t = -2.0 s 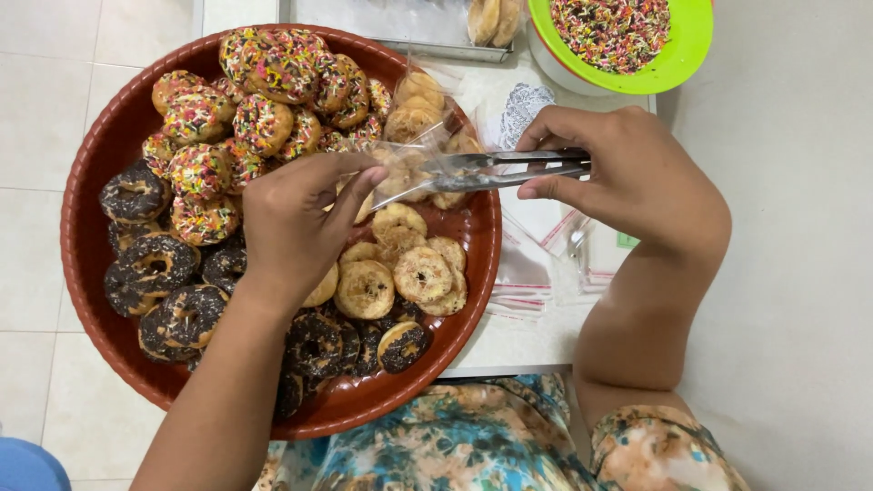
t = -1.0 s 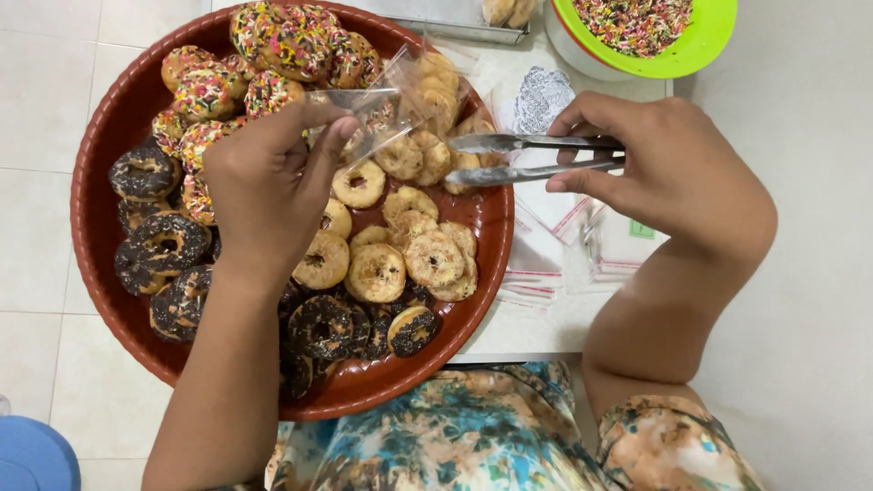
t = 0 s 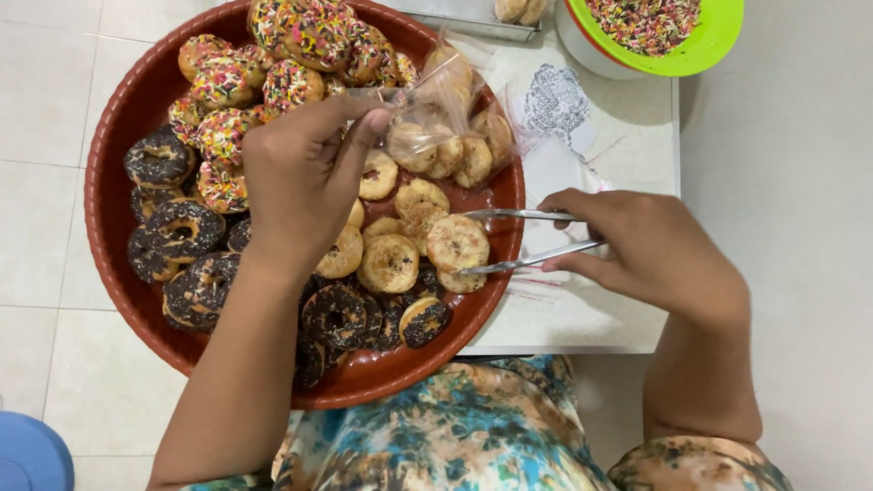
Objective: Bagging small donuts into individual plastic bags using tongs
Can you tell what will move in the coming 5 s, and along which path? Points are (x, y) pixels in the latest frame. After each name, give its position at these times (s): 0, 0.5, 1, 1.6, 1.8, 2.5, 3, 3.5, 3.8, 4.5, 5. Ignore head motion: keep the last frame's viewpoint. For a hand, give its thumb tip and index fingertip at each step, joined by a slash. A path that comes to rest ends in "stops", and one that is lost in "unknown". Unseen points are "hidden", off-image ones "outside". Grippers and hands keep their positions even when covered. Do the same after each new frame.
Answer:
metal tongs: (535, 239) (616, 148) (610, 146) (604, 134) (597, 137) (586, 143) (580, 140) (579, 128) (570, 133) (579, 130) (572, 137)
clear plastic bag: (406, 112) (425, 131) (426, 130) (432, 128) (431, 129) (433, 132) (427, 136) (421, 128) (422, 132) stops
small sugared donut: (457, 244) (506, 139) (504, 141) (492, 125) (489, 134) (475, 143) (469, 143) (468, 128) (463, 138) (467, 130) (464, 137)
left hand: (384, 113)/(385, 110) (398, 131)/(400, 118) (407, 140)/(408, 130) (408, 135)/(408, 129) (412, 139)/(413, 127) (414, 137)/(409, 135) (415, 141)/(407, 139) (409, 137)/(403, 137) (409, 137)/(403, 140) (413, 140)/(412, 140) (419, 146)/(415, 147)
right hand: (552, 266)/(548, 211) (628, 194)/(626, 122) (623, 192)/(617, 122) (604, 186)/(624, 102) (600, 189)/(620, 101) (587, 193)/(599, 106) (575, 186)/(589, 106) (562, 175)/(585, 101) (559, 175)/(578, 105) (564, 179)/(586, 102) (560, 182)/(577, 107)

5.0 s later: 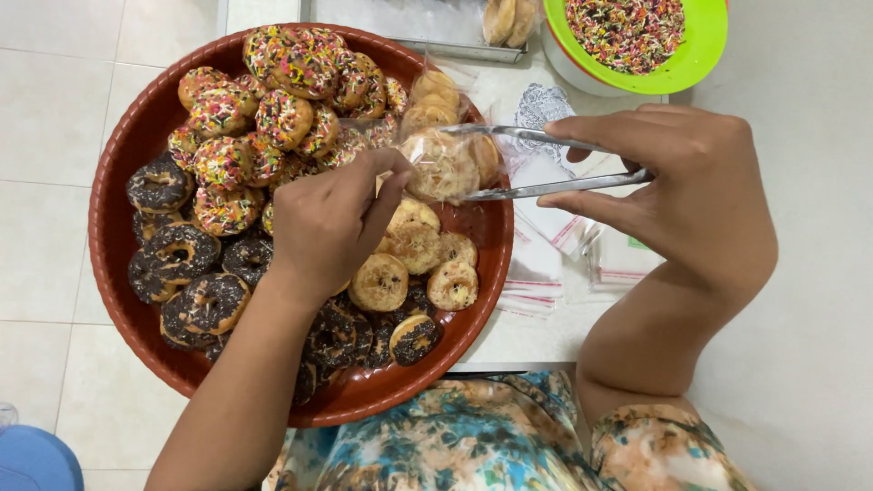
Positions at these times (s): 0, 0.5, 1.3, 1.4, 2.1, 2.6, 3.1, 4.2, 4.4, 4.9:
metal tongs: (548, 161) (553, 152) (539, 159) (539, 160) (621, 43) (483, 70) (505, 64) (474, 100) (468, 108) (461, 122)
clear plastic bag: (409, 158) (413, 149) (407, 161) (405, 161) (369, 113) (362, 113) (388, 116) (447, 193) (439, 189) (439, 181)
small sugared donut: (439, 165) (441, 159) (426, 167) (426, 168) (382, 118) (376, 110) (400, 114) (446, 191) (439, 189) (437, 181)
left hand: (401, 172)/(399, 172) (371, 142)/(317, 103) (406, 179)/(385, 187) (408, 180)/(355, 208) (362, 141)/(343, 165) (361, 144)/(352, 164) (394, 160)/(395, 145) (416, 182)/(422, 173) (409, 174)/(411, 179) (400, 165)/(399, 184)
right hand: (539, 205)/(552, 133) (545, 201)/(561, 125) (534, 204)/(546, 130) (537, 204)/(547, 128) (620, 59)/(603, 70) (414, 136)/(443, 113) (441, 112)/(467, 115) (464, 161)/(480, 158) (461, 166)/(484, 168) (460, 180)/(482, 172)

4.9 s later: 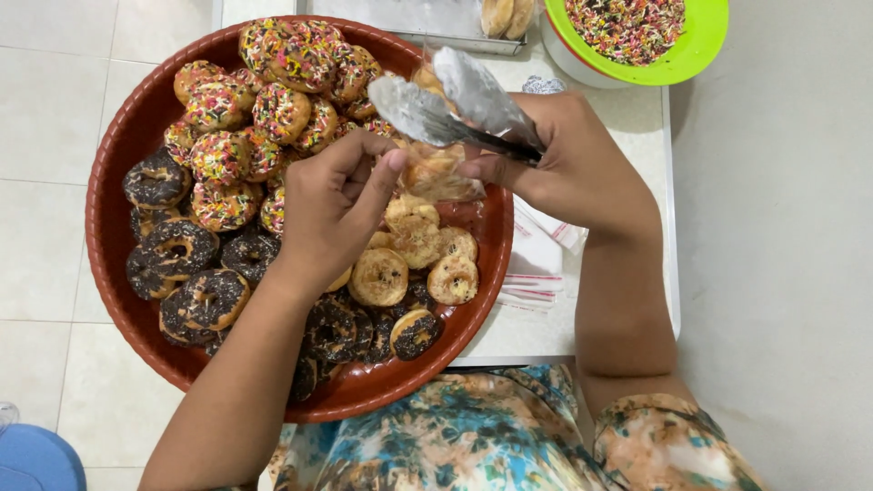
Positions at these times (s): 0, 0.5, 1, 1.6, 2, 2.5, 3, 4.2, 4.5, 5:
metal tongs: (461, 112) (445, 127) (496, 69) (538, 57) (523, 102) (521, 125) (548, 67) (491, 106) (459, 134) (531, 132)
clear plastic bag: (439, 172) (420, 181) (440, 174) (436, 184) (437, 184) (443, 190) (449, 194) (451, 192) (436, 189) (497, 200)
small sugared donut: (436, 172) (418, 182) (437, 174) (432, 195) (430, 196) (435, 198) (436, 204) (437, 199) (433, 193) (496, 198)
left hand: (400, 156)/(398, 176) (393, 153)/(385, 180) (438, 202)/(427, 154) (437, 208)/(408, 211) (439, 213)/(416, 206) (439, 214)/(411, 208) (449, 231)/(426, 208) (449, 222)/(419, 193) (449, 216)/(411, 187) (417, 172)/(403, 175)
right hand: (460, 171)/(482, 163) (451, 174)/(482, 167) (463, 153)/(480, 143) (488, 131)/(486, 117) (484, 176)/(476, 166) (494, 190)/(485, 170) (508, 138)/(494, 153) (498, 220)/(470, 135) (456, 188)/(483, 181) (531, 173)/(559, 186)

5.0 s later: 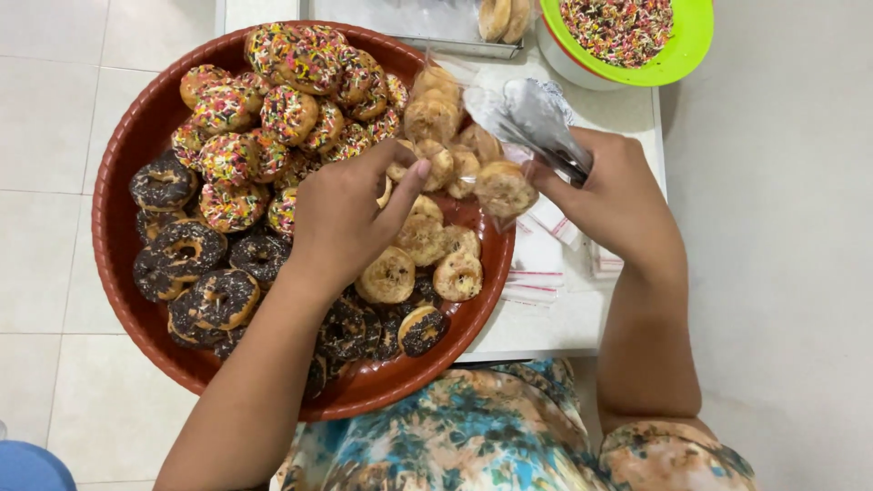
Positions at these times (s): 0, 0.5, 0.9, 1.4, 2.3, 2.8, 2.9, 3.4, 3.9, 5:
metal tongs: (532, 128) (524, 163) (511, 163) (559, 121) (573, 118) (547, 78) (465, 99) (446, 101) (423, 181) (546, 51)
clear plastic bag: (505, 191) (506, 217) (493, 215) stops
small sugared donut: (505, 188) (506, 217) (492, 215) stops
clear plastic bag: hidden hidden hidden (543, 191) (541, 175) (493, 154) (473, 186) (463, 182) (452, 219) (469, 137)
left hand: (424, 168)/(409, 171) (415, 176)/(403, 182) (414, 175)/(402, 183) (403, 166)/(391, 175) (399, 163)/(390, 172) (461, 210)/(427, 190) (464, 211)/(423, 184) (427, 197)/(432, 186) (471, 239)/(445, 190) (400, 218)/(403, 188)
right hand: (532, 168)/(560, 180) (535, 201)/(542, 209) (501, 205)/(522, 204) (538, 182)/(563, 161) (554, 152)/(562, 147) (509, 157)/(530, 123) (467, 178)/(486, 149) (450, 173)/(487, 144) (466, 203)/(441, 169) (503, 108)/(522, 94)

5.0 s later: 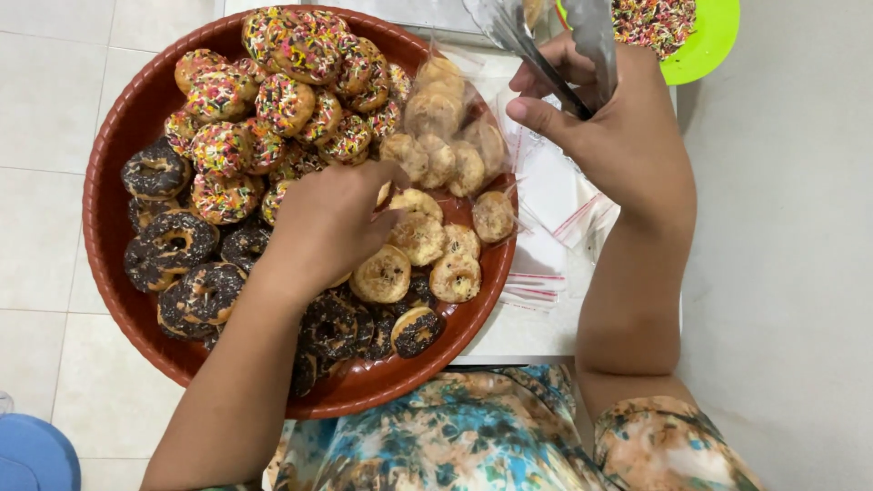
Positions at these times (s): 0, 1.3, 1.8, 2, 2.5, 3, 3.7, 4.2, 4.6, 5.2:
metal tongs: (557, 48) (517, 65) (515, 129) (511, 138) (512, 150) (494, 161) (494, 179) (492, 165) (484, 176) (479, 162)
clear plastic bag: (471, 136) (433, 148) (424, 158) (423, 162) (417, 182) (423, 181) (454, 191) (446, 177) (454, 182) (426, 169)
left hand: (398, 218)/(402, 186) (416, 163)/(400, 184) (409, 158)/(390, 180) (414, 162)/(396, 175) (422, 176)/(410, 166) (431, 195)/(442, 146) (438, 213)/(471, 153) (431, 179)/(435, 155) (437, 181)/(445, 167) (435, 191)/(455, 182)
right hand: (508, 107)/(529, 93) (588, 65)/(499, 84) (522, 150)/(525, 117) (519, 159)/(514, 122) (520, 169)/(505, 136) (503, 186)/(495, 159) (496, 206)/(473, 147) (506, 181)/(505, 154) (485, 194)/(486, 162) (486, 180)/(476, 150)

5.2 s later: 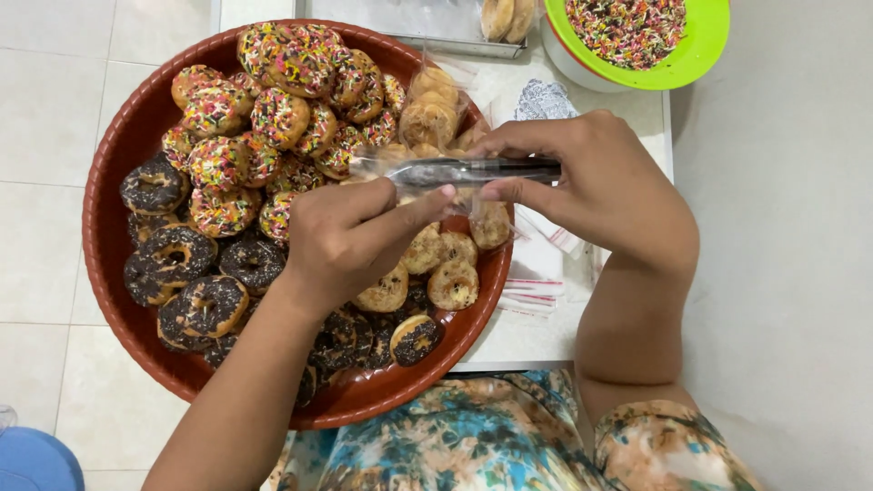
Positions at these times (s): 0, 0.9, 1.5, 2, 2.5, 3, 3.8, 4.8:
metal tongs: (472, 172) (468, 173) (464, 161) (471, 136) (481, 178) (468, 196) (471, 184) (470, 171)
clear plastic bag: (420, 180) (424, 172) (417, 149) (432, 140) (456, 185) (449, 192) (454, 190) (428, 165)
left hand: (429, 201)/(448, 192) (433, 204)/(434, 206) (420, 192)/(437, 196) (452, 234)/(430, 197) (393, 177)/(403, 178) (379, 168)/(402, 162) (389, 162)/(394, 183) (424, 188)/(421, 172)
right hand: (479, 190)/(469, 160) (478, 193)/(465, 153) (480, 187)/(460, 155) (487, 161)/(462, 123) (492, 203)/(480, 169) (484, 216)/(464, 153) (487, 206)/(466, 170) (481, 192)/(482, 187)

